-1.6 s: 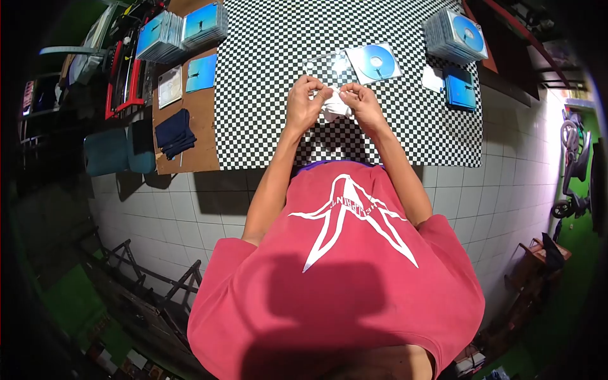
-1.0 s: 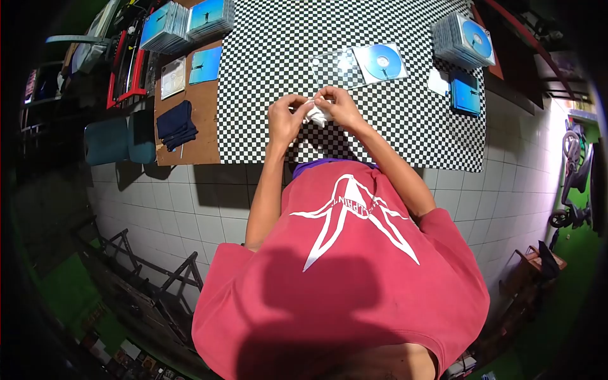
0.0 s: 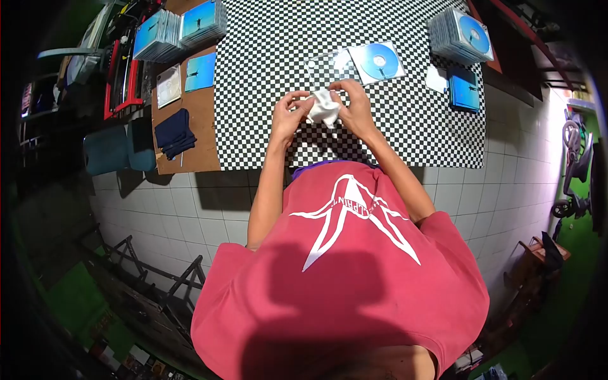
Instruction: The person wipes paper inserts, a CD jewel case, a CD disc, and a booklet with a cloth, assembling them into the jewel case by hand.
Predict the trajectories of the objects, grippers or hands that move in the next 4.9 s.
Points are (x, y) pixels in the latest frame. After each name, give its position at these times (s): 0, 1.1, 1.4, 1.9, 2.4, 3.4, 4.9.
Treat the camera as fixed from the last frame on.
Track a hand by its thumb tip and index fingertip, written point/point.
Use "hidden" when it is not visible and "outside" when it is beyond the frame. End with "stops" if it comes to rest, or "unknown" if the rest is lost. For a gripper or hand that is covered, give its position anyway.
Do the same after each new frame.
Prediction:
left hand: (312, 99)/(309, 96) (303, 97)/(310, 94) (303, 102)/(299, 91) (325, 102)/(323, 94) (322, 100)/(327, 102) (323, 99)/(329, 93) (327, 100)/(332, 97)
right hand: (333, 95)/(333, 87) (352, 89)/(356, 85) (347, 96)/(343, 85) (337, 115)/(323, 91) (341, 111)/(335, 82) (346, 127)/(337, 104) (337, 124)/(339, 114)

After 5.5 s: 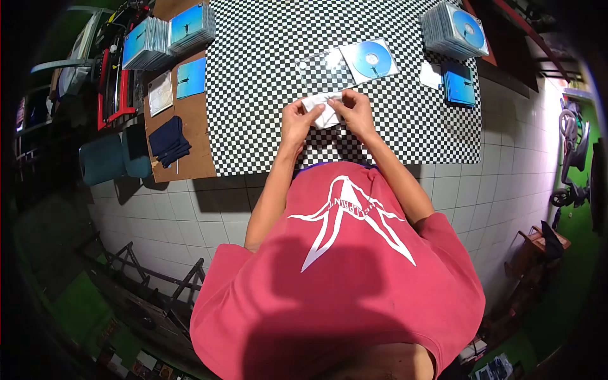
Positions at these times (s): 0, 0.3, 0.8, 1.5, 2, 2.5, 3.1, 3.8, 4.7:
white wiping cloth: (323, 108) (307, 71) (314, 70) (341, 93) (380, 85) (381, 89) (386, 93) (369, 87) (360, 79)
open clear jewel case with blue disc: (347, 65) (347, 65) (348, 61) (346, 62) (354, 63) (371, 73) (372, 76) (349, 89) (350, 89)
left hand: (323, 105)/(321, 100) (307, 81)/(308, 73) (320, 84)/(318, 66) (335, 90)/(338, 91) (337, 87)/(322, 79) (358, 113)/(360, 108) (350, 100)/(385, 64) (338, 116)/(350, 66) (343, 117)/(349, 67)
right hand: (330, 103)/(331, 103) (344, 88)/(351, 54) (355, 92)/(338, 46) (365, 70)/(338, 51) (368, 85)/(377, 78) (372, 97)/(377, 90) (379, 101)/(385, 94) (364, 94)/(367, 84) (357, 85)/(356, 72)

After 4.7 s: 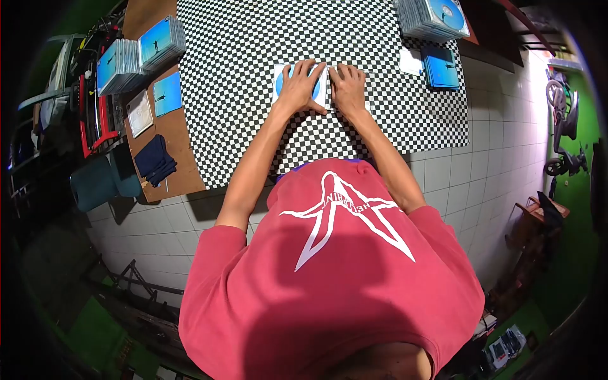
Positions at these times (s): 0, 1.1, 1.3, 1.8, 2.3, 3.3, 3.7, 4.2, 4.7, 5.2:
white wiping cloth: (337, 75) (334, 101) (334, 100) (337, 76) (340, 70) (373, 78) (377, 78) (361, 82) (343, 95) (335, 96)
right hand: (335, 81)/(332, 68) (344, 114)/(329, 104) (344, 114)/(330, 105) (340, 86)/(332, 74) (344, 79)/(335, 68) (377, 87)/(370, 75) (378, 84)/(373, 75) (364, 90)/(359, 83) (350, 103)/(340, 97) (339, 103)/(331, 99)

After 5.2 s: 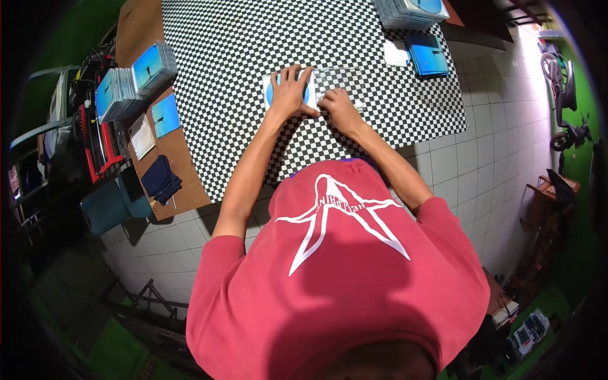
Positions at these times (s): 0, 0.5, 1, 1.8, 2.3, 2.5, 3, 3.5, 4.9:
white wiping cloth: (324, 99) (320, 85) (323, 85) (298, 84) (279, 89) (286, 85) (265, 89) (275, 78) (277, 73)
open clear jewel case with blue disc: (315, 91) (304, 75) (303, 76) (300, 74) stops
left hand: (317, 119)/(311, 67) (287, 73)/(323, 60) (294, 106)/(285, 93) (303, 122)/(264, 91) (290, 122)/(257, 86) (293, 119)/(257, 88) (289, 116)/(251, 87) (295, 118)/(251, 86) (297, 117)/(252, 86)
right hand: (329, 105)/(320, 102) (326, 97)/(319, 93) (327, 91)/(320, 78) (307, 91)/(301, 84) (286, 101)/(276, 91) (294, 96)/(284, 87) (272, 98)/(264, 90) (283, 84)/(271, 76) (286, 71)/(277, 62)

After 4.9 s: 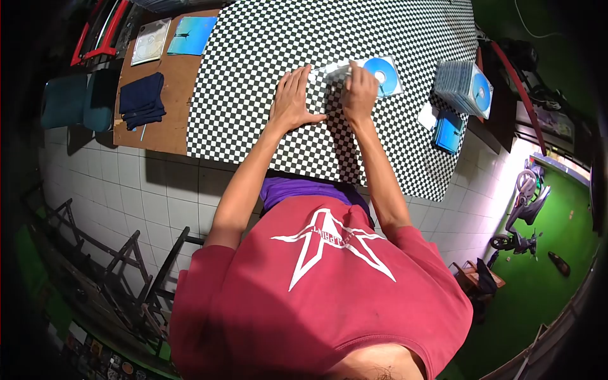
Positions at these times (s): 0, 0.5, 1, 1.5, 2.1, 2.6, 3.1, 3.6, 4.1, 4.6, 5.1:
white wiping cloth: (340, 71) (339, 73) (339, 70) (319, 74) (322, 71) (316, 74) (330, 70) (344, 72) stops
right hand: (349, 75)/(348, 62) (342, 82)/(342, 77) (342, 76)/(339, 69) (317, 87)/(314, 75) (321, 80)/(318, 71) (318, 87)/(315, 76) (334, 79)/(328, 69) (347, 83)/(342, 72) (348, 78)/(344, 70) (343, 78)/(340, 70) (342, 78)/(337, 68)

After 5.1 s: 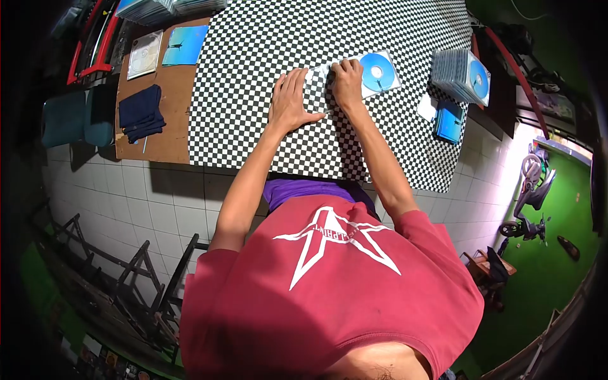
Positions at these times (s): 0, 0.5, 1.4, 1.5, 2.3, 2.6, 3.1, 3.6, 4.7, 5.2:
white wiping cloth: (336, 66) (320, 68) (319, 96) (322, 100) (342, 65) (336, 79) (351, 64) (356, 91) (349, 80) (332, 101)
right hand: (338, 76)/(332, 66) (323, 81)/(317, 71) (321, 111)/(314, 102) (324, 116)/(318, 106) (343, 76)/(339, 67) (342, 91)/(334, 81) (346, 77)/(346, 73) (356, 102)/(353, 94) (349, 87)/(346, 80) (332, 105)/(328, 102)

